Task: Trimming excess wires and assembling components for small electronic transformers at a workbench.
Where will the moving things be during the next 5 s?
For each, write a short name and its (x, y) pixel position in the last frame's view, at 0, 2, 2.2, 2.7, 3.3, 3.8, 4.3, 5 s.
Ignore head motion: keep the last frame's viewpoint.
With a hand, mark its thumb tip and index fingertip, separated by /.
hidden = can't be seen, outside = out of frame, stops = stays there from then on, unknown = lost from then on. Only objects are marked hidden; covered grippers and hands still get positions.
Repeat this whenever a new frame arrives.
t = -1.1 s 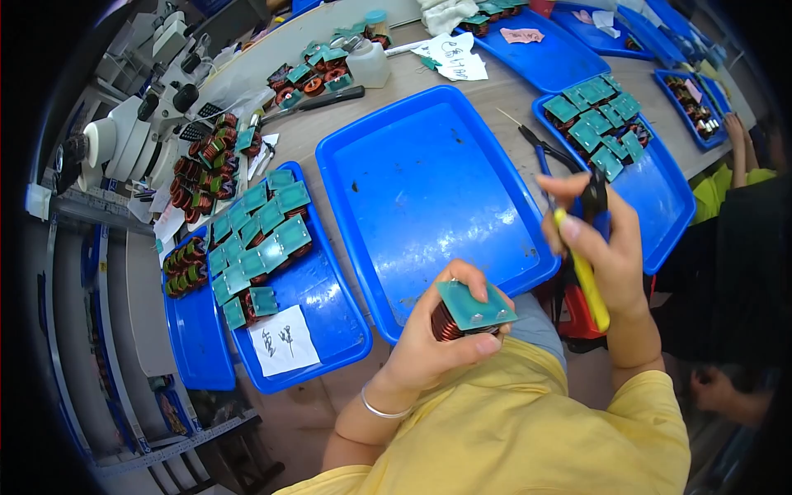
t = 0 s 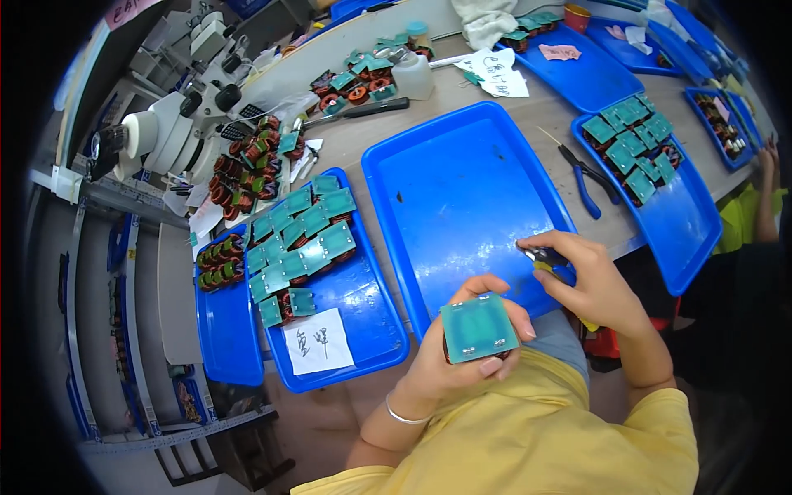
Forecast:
blue-handled wire cutters: (553, 259) (536, 254) (546, 247) (551, 247) (559, 254) (550, 272) (480, 280) (521, 255)
yellow utility knife: (552, 275) (525, 269) (531, 275) stops
copper coil transformer with green board: (478, 329) (208, 295) (205, 314) (235, 304) (234, 294) stops
copper coil transformer with green board: (299, 302) (299, 302) (299, 302) (299, 302) (299, 302) (300, 298) (369, 309) (475, 272)
left hand: (496, 368)/(501, 280) (220, 299)/(219, 287) (208, 307)/(202, 307) (237, 298)/(217, 292) (301, 312)/(276, 289) (310, 315)/(288, 295) (377, 330)/(368, 280) (325, 345)/(315, 328)
right hand: (544, 275)/(531, 245) (545, 265)/(536, 243) (552, 261)/(545, 239) (553, 261)/(548, 239) (557, 267)/(552, 243) (548, 284)/(541, 258) (462, 314)/(447, 269) (487, 289)/(486, 262)

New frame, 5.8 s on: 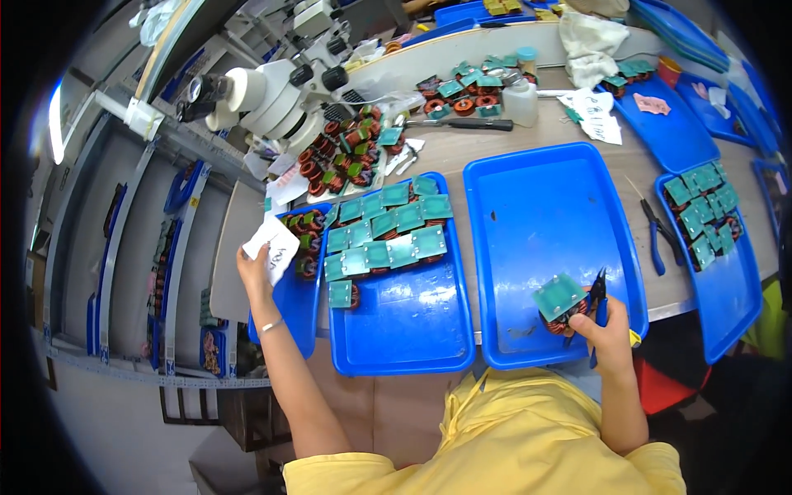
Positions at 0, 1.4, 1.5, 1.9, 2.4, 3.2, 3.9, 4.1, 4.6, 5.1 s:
blue-handled wire cutters: (599, 299) (633, 351) (631, 357) (656, 337) (658, 310) (606, 378) (606, 369) (604, 371) (599, 375) (615, 355)
copper coil transformer with green board: (562, 302) (589, 317) (587, 319) (579, 320) (566, 327) (557, 351) (565, 342) (568, 341) (572, 348) (568, 347)
white paper note with handwriting: (272, 249) (297, 234) stops
left hand: (265, 245)/(247, 243) (600, 366)/(567, 293) (604, 364)/(570, 293) (582, 360)/(566, 295) (575, 363)/(577, 295) (582, 389)/(566, 312) (588, 394)/(567, 309) (592, 387)/(563, 301) (586, 400)/(573, 310) (580, 387)/(578, 313)
right hand: (568, 318)/(571, 297) (568, 346)/(616, 318) (566, 350)/(614, 321) (627, 353)/(630, 318) (661, 329)/(639, 285) (589, 402)/(629, 353) (590, 394)/(626, 354) (585, 395)/(624, 348) (584, 401)/(625, 358) (597, 379)/(631, 338)

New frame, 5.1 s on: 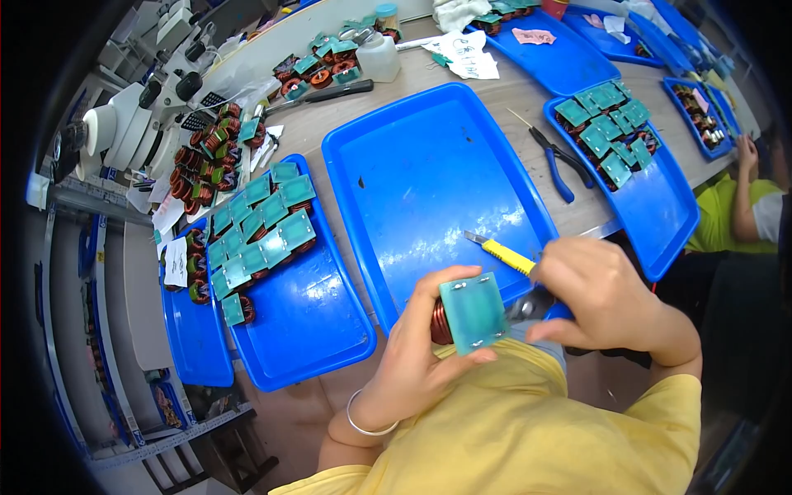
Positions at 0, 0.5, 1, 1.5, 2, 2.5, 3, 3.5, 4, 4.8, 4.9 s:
blue-handled wire cutters: (535, 308) (533, 292) (527, 289) (522, 301) (499, 262) (548, 253) (542, 283) (548, 262) (600, 248) (674, 185) (687, 185)
copper coil transformer with green board: (470, 313) (484, 334) (487, 329) (495, 334) (478, 292) (453, 311) (456, 338) (471, 322) (594, 260) (688, 190) (692, 188)
left hand: (501, 354)/(471, 270) (507, 375)/(482, 283) (506, 363)/(488, 279) (515, 363)/(502, 281) (499, 315)/(477, 258) (426, 328)/(481, 274) (428, 379)/(494, 286) (453, 367)/(488, 288) (344, 293)/(327, 256) (247, 302)/(210, 301) (251, 268)/(215, 261)
right hand: (520, 340)/(550, 284) (521, 325)/(552, 270) (518, 323)/(546, 270) (512, 336)/(540, 272) (497, 287)/(523, 255) (503, 316)/(522, 258) (484, 372)/(509, 290) (493, 353)/(529, 274) (559, 303)/(592, 260) (654, 190)/(672, 188) (663, 186)/(682, 186)

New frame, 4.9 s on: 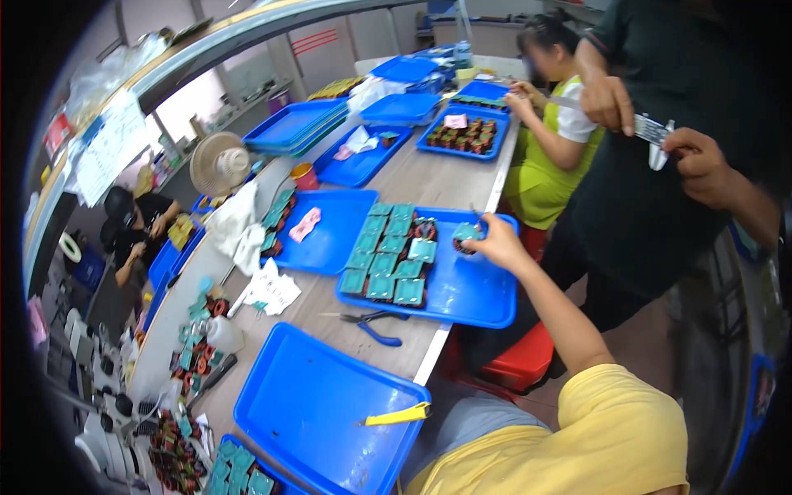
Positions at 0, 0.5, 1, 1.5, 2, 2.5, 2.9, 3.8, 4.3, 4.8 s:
blue-handled wire cutters: (479, 219) (479, 217) (450, 208) (465, 196) (481, 183) (411, 340) (351, 422) (341, 429) (349, 436) (349, 428)
copper coil transformer with green board: (467, 236) (467, 221) (456, 209) (423, 221) (417, 225) stops
copper coil transformer with green board: (259, 486) (259, 486) (259, 486) (259, 486) (259, 486) (267, 490) (288, 494) (321, 485) (322, 486) (308, 489)
left hand: outside (446, 242)/(433, 212) (427, 248)/(421, 229) (415, 269)/(409, 242) outside (288, 490)/(255, 482) outside/(276, 466) outside/(329, 467) outside/(326, 464) outside/(313, 461)
right hand: (461, 246)/(477, 223) (461, 233)/(477, 220) (440, 227)/(454, 212) (423, 232)/(422, 214) (484, 169)/(472, 164) (420, 336)/(394, 330) (352, 456)/(337, 431) (343, 479)/(333, 437) (354, 492)/(333, 446) (345, 470)/(345, 433)

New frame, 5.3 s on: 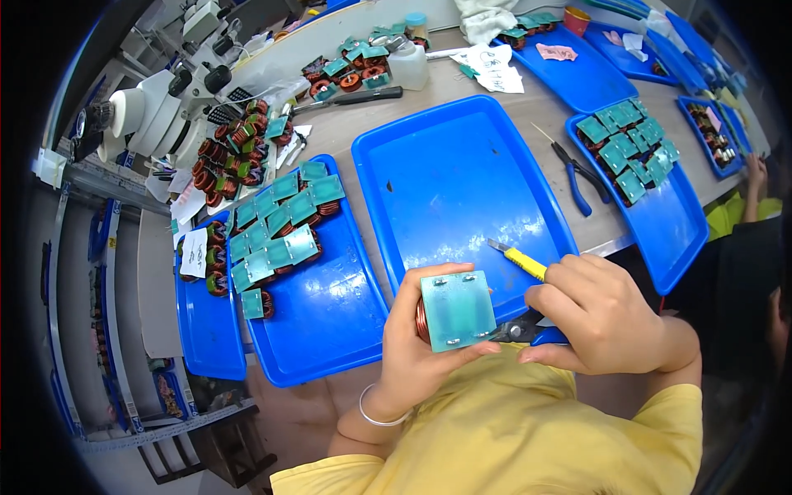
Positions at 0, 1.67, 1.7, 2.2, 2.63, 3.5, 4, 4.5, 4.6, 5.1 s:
blue-handled wire cutters: (525, 332) (518, 334) (519, 331) (512, 312) (528, 303) (524, 316) (524, 319) (552, 316) (565, 315) (620, 288)
copper coil transformer with green board: (455, 311) (480, 312) (481, 310) (474, 298) (475, 341) (486, 340) (491, 344) (522, 341) (537, 337) (536, 315)
left hand: (502, 352)/(460, 268) (509, 350)/(486, 274) (509, 348)/(487, 273) (506, 334)/(480, 273) (506, 384)/(481, 296) (510, 376)/(496, 297) (516, 380)/(504, 302) (535, 376)/(542, 302) (544, 374)/(552, 300) (555, 355)/(565, 296)
right hand: (518, 365)/(543, 304) (514, 361)/(544, 313) (514, 358)/(543, 313) (511, 335)/(534, 296) (518, 335)/(547, 285) (516, 342)/(546, 297) (514, 346)/(546, 302) (541, 344)/(571, 304) (551, 342)/(581, 302) (585, 312)/(607, 287)

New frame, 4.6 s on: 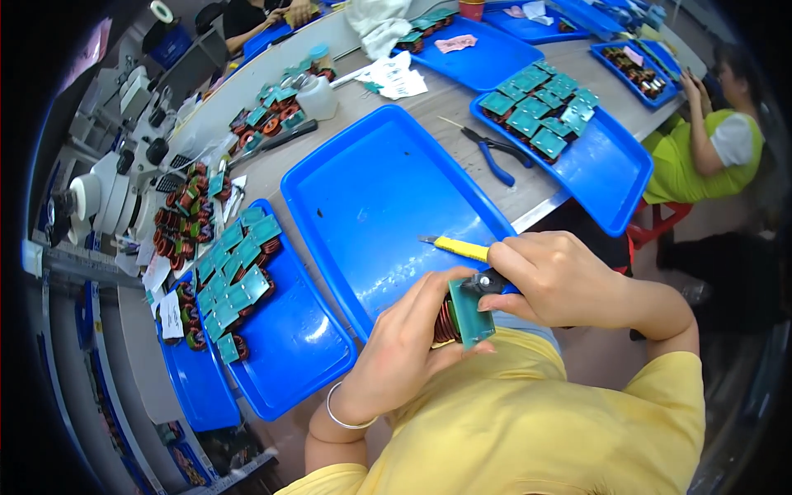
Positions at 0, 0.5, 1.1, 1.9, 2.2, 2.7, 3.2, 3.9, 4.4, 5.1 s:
blue-handled wire cutters: (490, 283) (542, 240) (588, 197) (574, 177) (571, 173) (510, 148) (506, 219) (481, 242) (501, 244) (475, 225)
copper coil transformer with green board: (467, 312) (448, 290) (548, 209) (565, 170) (556, 168) (570, 164) stops
copper coil transformer with green board: (231, 348) (231, 348) (231, 348) hidden hidden (279, 331) (429, 279) (435, 307) (435, 301) (424, 289)
left hand: (488, 346)/(466, 272) (469, 322)/(479, 265) (315, 308)/(298, 276) (246, 350)/(214, 351) (245, 358)/(215, 358) (265, 337)/(281, 318) (434, 313)/(390, 248) (401, 310)/(447, 264) (387, 298)/(422, 263) (372, 311)/(426, 255)
right hand: (483, 314)/(504, 266) (511, 275)/(527, 244) (551, 231)/(582, 201) (560, 185)/(577, 171) (555, 179)/(571, 174) (512, 177)/(504, 158) (460, 290)/(447, 210) (471, 338)/(429, 262) (461, 334)/(453, 254) (445, 311)/(433, 240)

